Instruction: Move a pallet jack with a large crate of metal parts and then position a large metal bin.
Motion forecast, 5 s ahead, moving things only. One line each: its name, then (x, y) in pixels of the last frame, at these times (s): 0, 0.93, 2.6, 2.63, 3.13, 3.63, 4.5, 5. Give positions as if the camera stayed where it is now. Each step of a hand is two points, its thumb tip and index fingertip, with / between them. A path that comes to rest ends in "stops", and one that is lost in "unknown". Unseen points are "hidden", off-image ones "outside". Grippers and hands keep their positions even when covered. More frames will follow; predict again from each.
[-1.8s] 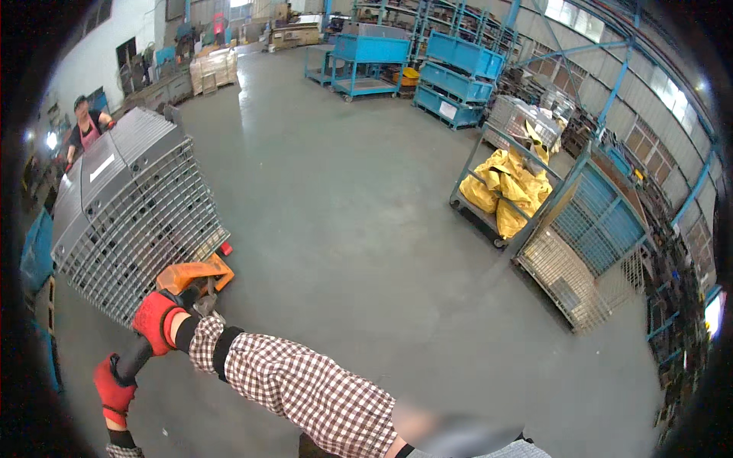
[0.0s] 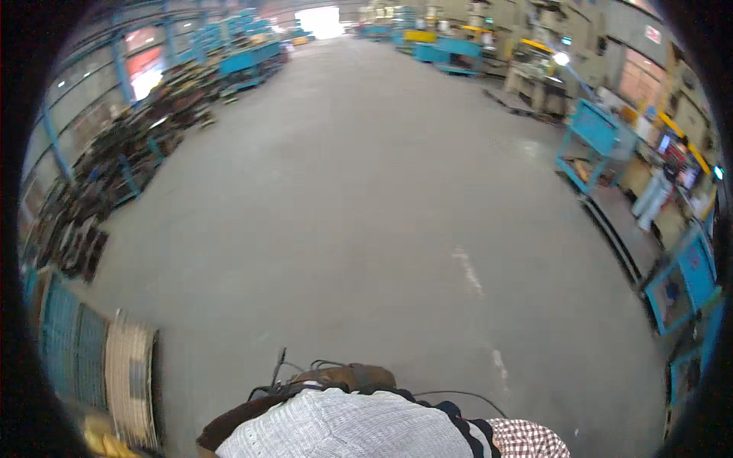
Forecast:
orange pallet jack: hidden hidden hidden hidden hidden (93, 298) (68, 309) (81, 269)
wire crate of metal parts: hidden hidden hidden hidden hidden (80, 343) (53, 333) (65, 273)
left hand: outside (366, 421)/(368, 407) unknown

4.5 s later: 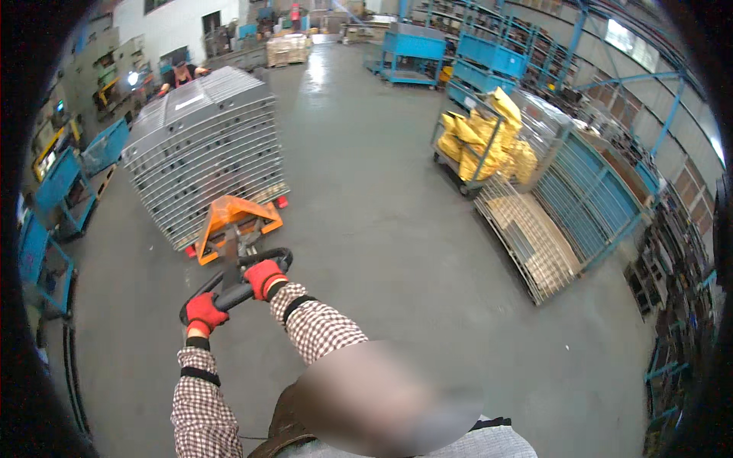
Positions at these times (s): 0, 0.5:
orange pallet jack: (235, 229) (461, 354)
wire crate of metal parts: (210, 155) (462, 300)
left hand: (227, 317)/(218, 303) (437, 448)/(424, 441)
right hand: (258, 297)/(252, 283) (447, 406)/(445, 402)

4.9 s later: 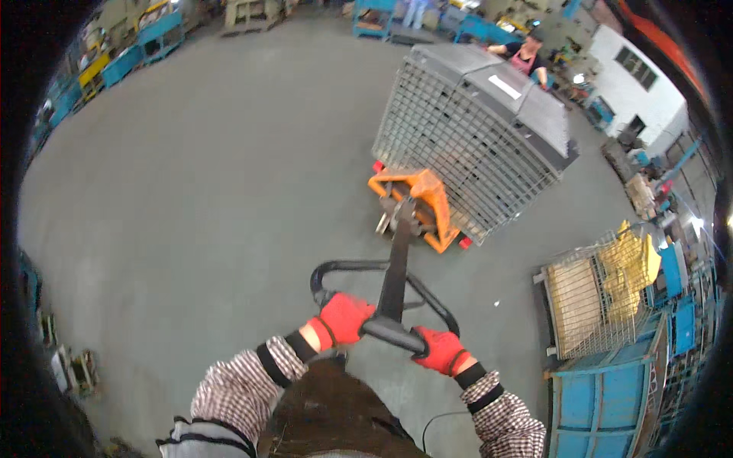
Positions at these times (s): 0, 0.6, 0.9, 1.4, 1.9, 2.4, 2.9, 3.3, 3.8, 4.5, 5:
orange pallet jack: (412, 208) (503, 86) (509, 113) (520, 135) (524, 135) (528, 139) (537, 120) (526, 107) (525, 103) (510, 75) (504, 77)
wire crate of metal parts: (472, 137) (526, 63) (529, 90) (545, 121) (551, 113) (561, 108) (563, 101) (557, 94) (564, 103) (554, 84) (555, 89)
left hand: (360, 329)/(368, 315) (507, 38)/(513, 30) (494, 43)/(498, 34) (501, 55)/(503, 50) (500, 57)/(507, 49) (506, 57)/(511, 48) (494, 44)/(500, 36) (484, 30)/(490, 22) (489, 34)/(495, 25) (493, 29)/(500, 21) (489, 22)/(496, 16)
right hand: (412, 360)/(415, 331) (548, 67)/(553, 54) (535, 71)/(539, 59) (531, 79)/(536, 66) (536, 82)/(539, 69) (544, 82)/(547, 70) (528, 68)/(531, 56) (519, 54)/(523, 43) (526, 58)/(530, 47) (531, 51)/(537, 44) (525, 47)/(532, 40)

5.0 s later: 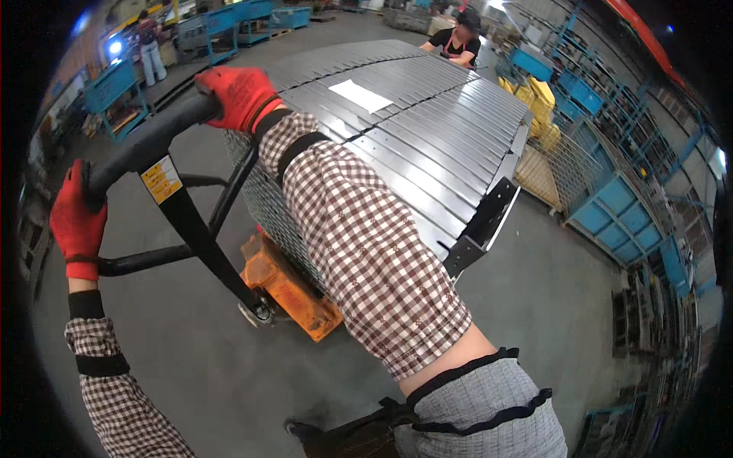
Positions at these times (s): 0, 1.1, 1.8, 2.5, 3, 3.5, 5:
orange pallet jack: (279, 289) (264, 307) (171, 205) (172, 206) (149, 177) (142, 146) (186, 141)
wire crate of metal parts: (384, 160) (362, 147) (238, 110) (239, 109) (204, 96) (180, 83) (239, 68)
left hand: (89, 196)/(79, 158) (66, 221)/(52, 183) (105, 137)/(101, 119) (128, 121)/(126, 106) (145, 94)/(144, 79) (188, 69)/(190, 50) (254, 53)/(253, 35)
right hand: (204, 122)/(200, 81) (184, 117)/(179, 76) (182, 92)/(179, 69) (212, 84)/(212, 59) (204, 80)/(204, 58) (170, 101)/(180, 73) (205, 104)/(206, 68)

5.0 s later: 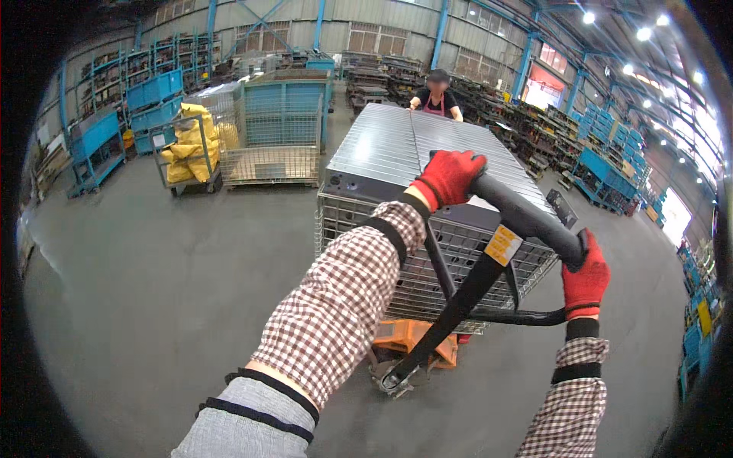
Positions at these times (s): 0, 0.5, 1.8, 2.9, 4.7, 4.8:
orange pallet jack: (408, 348) (408, 349) (432, 291) (419, 233) (399, 141) (400, 141)
wire crate of metal parts: (433, 212) (423, 204) (388, 178) (362, 171) (359, 129) (359, 134)
left hand: (471, 189)/(479, 166) (480, 186)/(490, 159) (452, 168)/(458, 146) (397, 143)/(395, 122) (353, 116)/(354, 104) (354, 120)/(355, 109)
right hand: (568, 260)/(585, 229) (579, 253)/(594, 225) (533, 196)/(540, 176) (449, 140)/(455, 124) (402, 118)/(407, 101) (401, 125)/(406, 108)

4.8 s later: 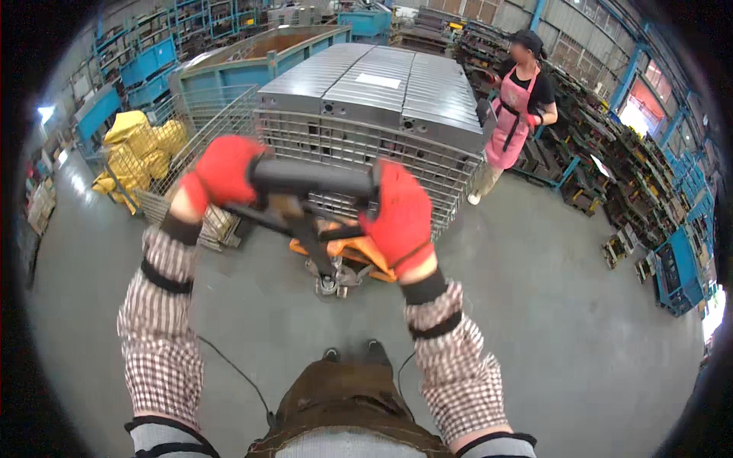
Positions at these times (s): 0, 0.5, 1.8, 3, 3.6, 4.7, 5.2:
orange pallet jack: (339, 252) (343, 249) (381, 241) (290, 248) (302, 180) (295, 209) (291, 223)
left hand: (252, 195)/(260, 163) (228, 287)/(233, 261) (172, 265)/(170, 241) (264, 197)/(274, 156) (303, 137)/(308, 99) (299, 129)/(298, 99) (312, 118)/(312, 93)
right hand: (357, 205)/(377, 162) (319, 334)/(354, 276) (241, 248)/(241, 235) (382, 222)/(378, 188) (417, 158)/(403, 141) (451, 179)/(420, 160) (454, 93)/(440, 102)

